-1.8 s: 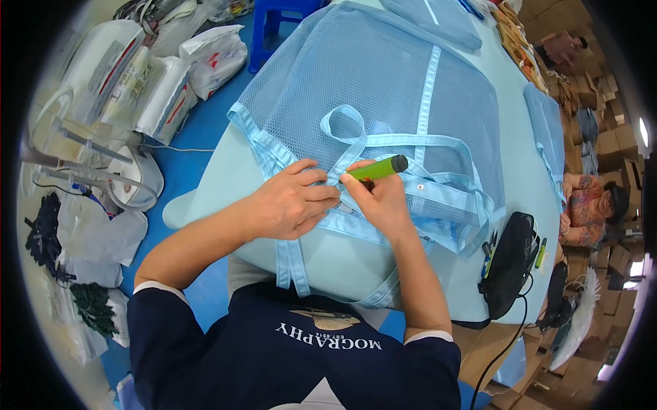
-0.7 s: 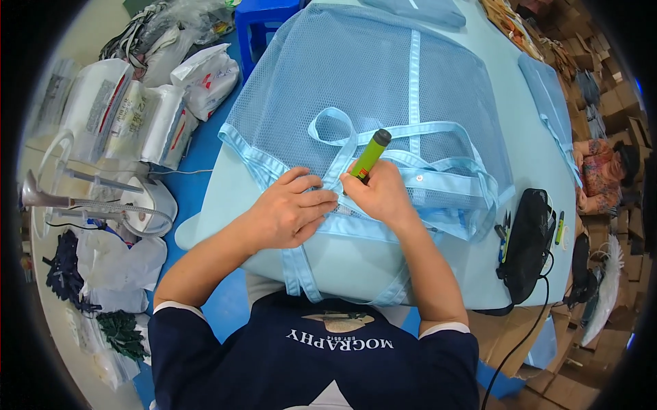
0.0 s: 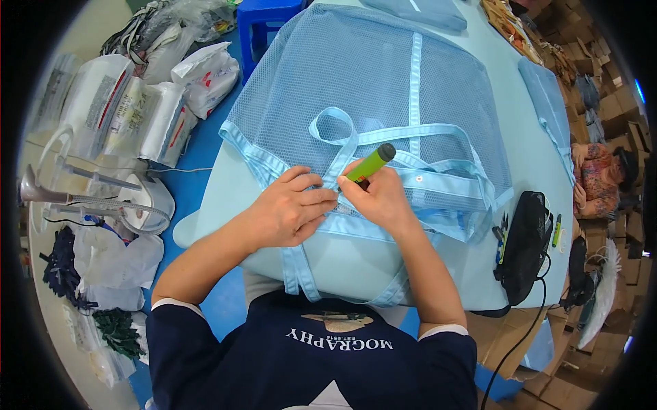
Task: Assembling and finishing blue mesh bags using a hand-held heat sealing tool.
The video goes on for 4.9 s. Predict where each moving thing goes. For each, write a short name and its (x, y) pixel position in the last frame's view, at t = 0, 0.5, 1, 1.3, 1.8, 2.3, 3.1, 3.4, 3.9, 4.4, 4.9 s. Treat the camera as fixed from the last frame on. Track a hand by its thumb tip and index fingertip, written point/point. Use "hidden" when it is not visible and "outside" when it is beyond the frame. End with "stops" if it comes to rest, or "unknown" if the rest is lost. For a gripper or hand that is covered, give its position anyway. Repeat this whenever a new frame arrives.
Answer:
green pen-shaped heat sealing tool: (368, 166) (367, 171) (439, 201) (483, 281) (478, 304) (479, 280) (503, 204) (480, 193) (497, 246) (483, 238) (486, 239)
light blue mesh tote bag: (370, 117) (374, 118) (378, 122) (395, 132) (411, 142) (405, 129) (417, 130) (423, 123) (420, 137) (417, 129) (416, 132)
left hand: (318, 217)/(332, 206) (321, 217)/(332, 207) (319, 215)/(335, 203) (331, 213)/(343, 197) (411, 239)/(422, 229) (419, 190)/(416, 187) (454, 216)/(475, 209) (428, 184)/(442, 175) (430, 224)/(452, 204) (434, 229)/(450, 207) (439, 226)/(440, 206)
right hand: (343, 178)/(350, 177) (342, 180)/(346, 178) (399, 205)/(401, 192) (458, 271)/(464, 259) (460, 292)/(467, 284) (460, 270)/(468, 259) (499, 182)/(504, 173) (475, 177)/(483, 170) (485, 232)/(488, 225) (464, 225)/(467, 221) (470, 223)/(471, 220)

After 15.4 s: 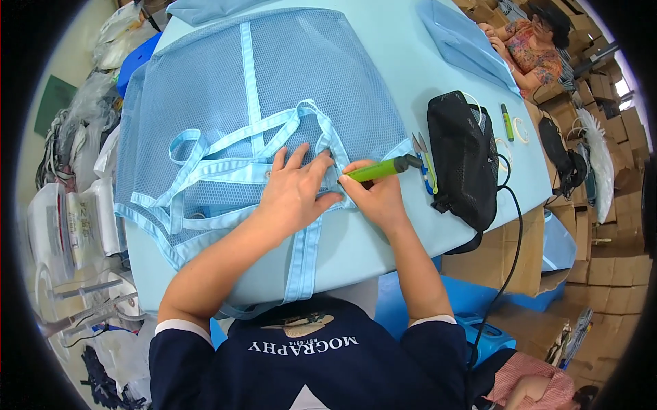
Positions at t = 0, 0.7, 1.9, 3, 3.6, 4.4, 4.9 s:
green pen-shaped heat sealing tool: (375, 171) (373, 177) (430, 198) (410, 192) (395, 197) (407, 286) (398, 272)
light blue mesh tote bag: (254, 121) (251, 121) (219, 148) (246, 130) (248, 138) (247, 173) (235, 175)
left hand: (335, 197)/(329, 161) (334, 201)/(327, 162) (112, 218)/(115, 205) (210, 242)/(194, 181) (228, 303)/(235, 291) (218, 321)/(230, 314) (179, 289)/(178, 273)
right hand: (343, 181)/(346, 175) (343, 187)/(346, 179) (404, 181)/(415, 161) (396, 173)/(387, 162) (381, 185)/(364, 168) (393, 302)/(375, 285) (374, 268)/(381, 239)

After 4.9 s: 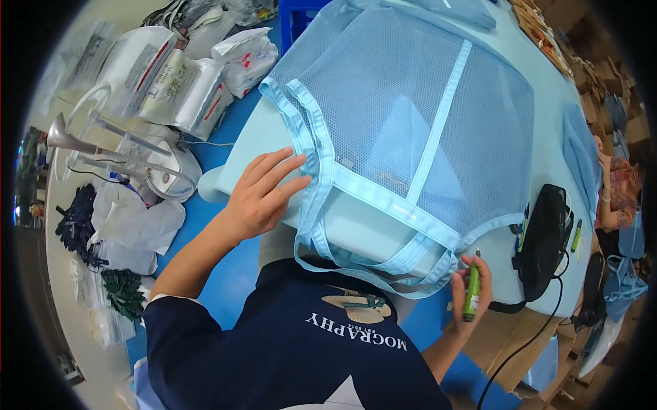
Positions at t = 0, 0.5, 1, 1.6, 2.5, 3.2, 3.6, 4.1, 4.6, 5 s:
green pen-shaped heat sealing tool: (472, 289) (481, 247) (512, 168) (505, 263) (522, 275) (423, 265) (448, 283) (445, 278) (469, 265) (491, 253)
light blue mesh tote bag: (411, 135) (427, 131) (452, 85) (463, 82) (445, 75) stops
light blue mesh tote bag: hidden hidden (370, 141) (370, 141) (370, 141) (390, 127) (396, 128) (394, 128) (394, 151) (397, 150)
left hand: (281, 191)/(308, 175) (339, 142)/(368, 140) (391, 72)/(411, 70) (399, 129)/(406, 128) (398, 34)/(383, 29) (299, 165)/(316, 153) (313, 157)/(333, 140) (310, 156)/(337, 141) (344, 121)/(345, 128) (353, 80)/(353, 88)
right hand: (457, 276)/(474, 257) (471, 229)/(493, 212) (498, 156)/(513, 143) (502, 239)/(517, 226) (527, 255)/(541, 250) (419, 251)/(415, 236) (442, 274)/(439, 257) (435, 267)/(438, 251) (450, 253)/(461, 236) (466, 240)/(499, 216)

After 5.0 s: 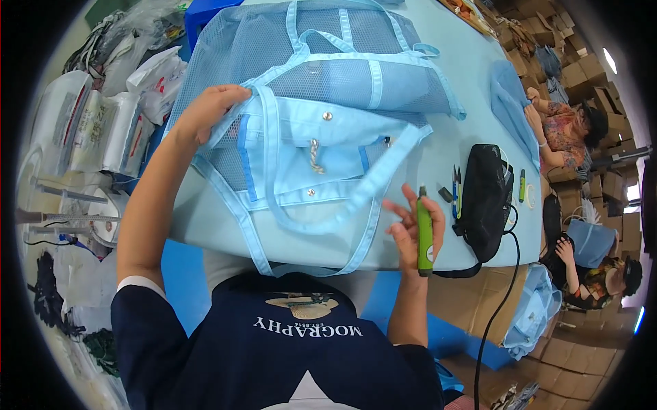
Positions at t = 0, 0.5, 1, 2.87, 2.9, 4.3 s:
green pen-shaped heat sealing tool: (424, 234) (436, 206) (437, 188) (457, 224) (455, 224) (422, 138)
light blue mesh tote bag: (313, 149) (310, 139) (308, 144) (298, 147) (298, 146) (315, 127)
left hand: (250, 93)/(253, 100) (248, 88)/(251, 99) (251, 94)/(252, 101) (243, 251)/(265, 243) (244, 257)/(268, 248) (279, 47)/(281, 44)
right hand: (393, 227)/(423, 196) (416, 190)/(429, 173) (419, 169)/(432, 154) (451, 205)/(453, 190) (447, 202)/(450, 188) (400, 127)/(414, 111)

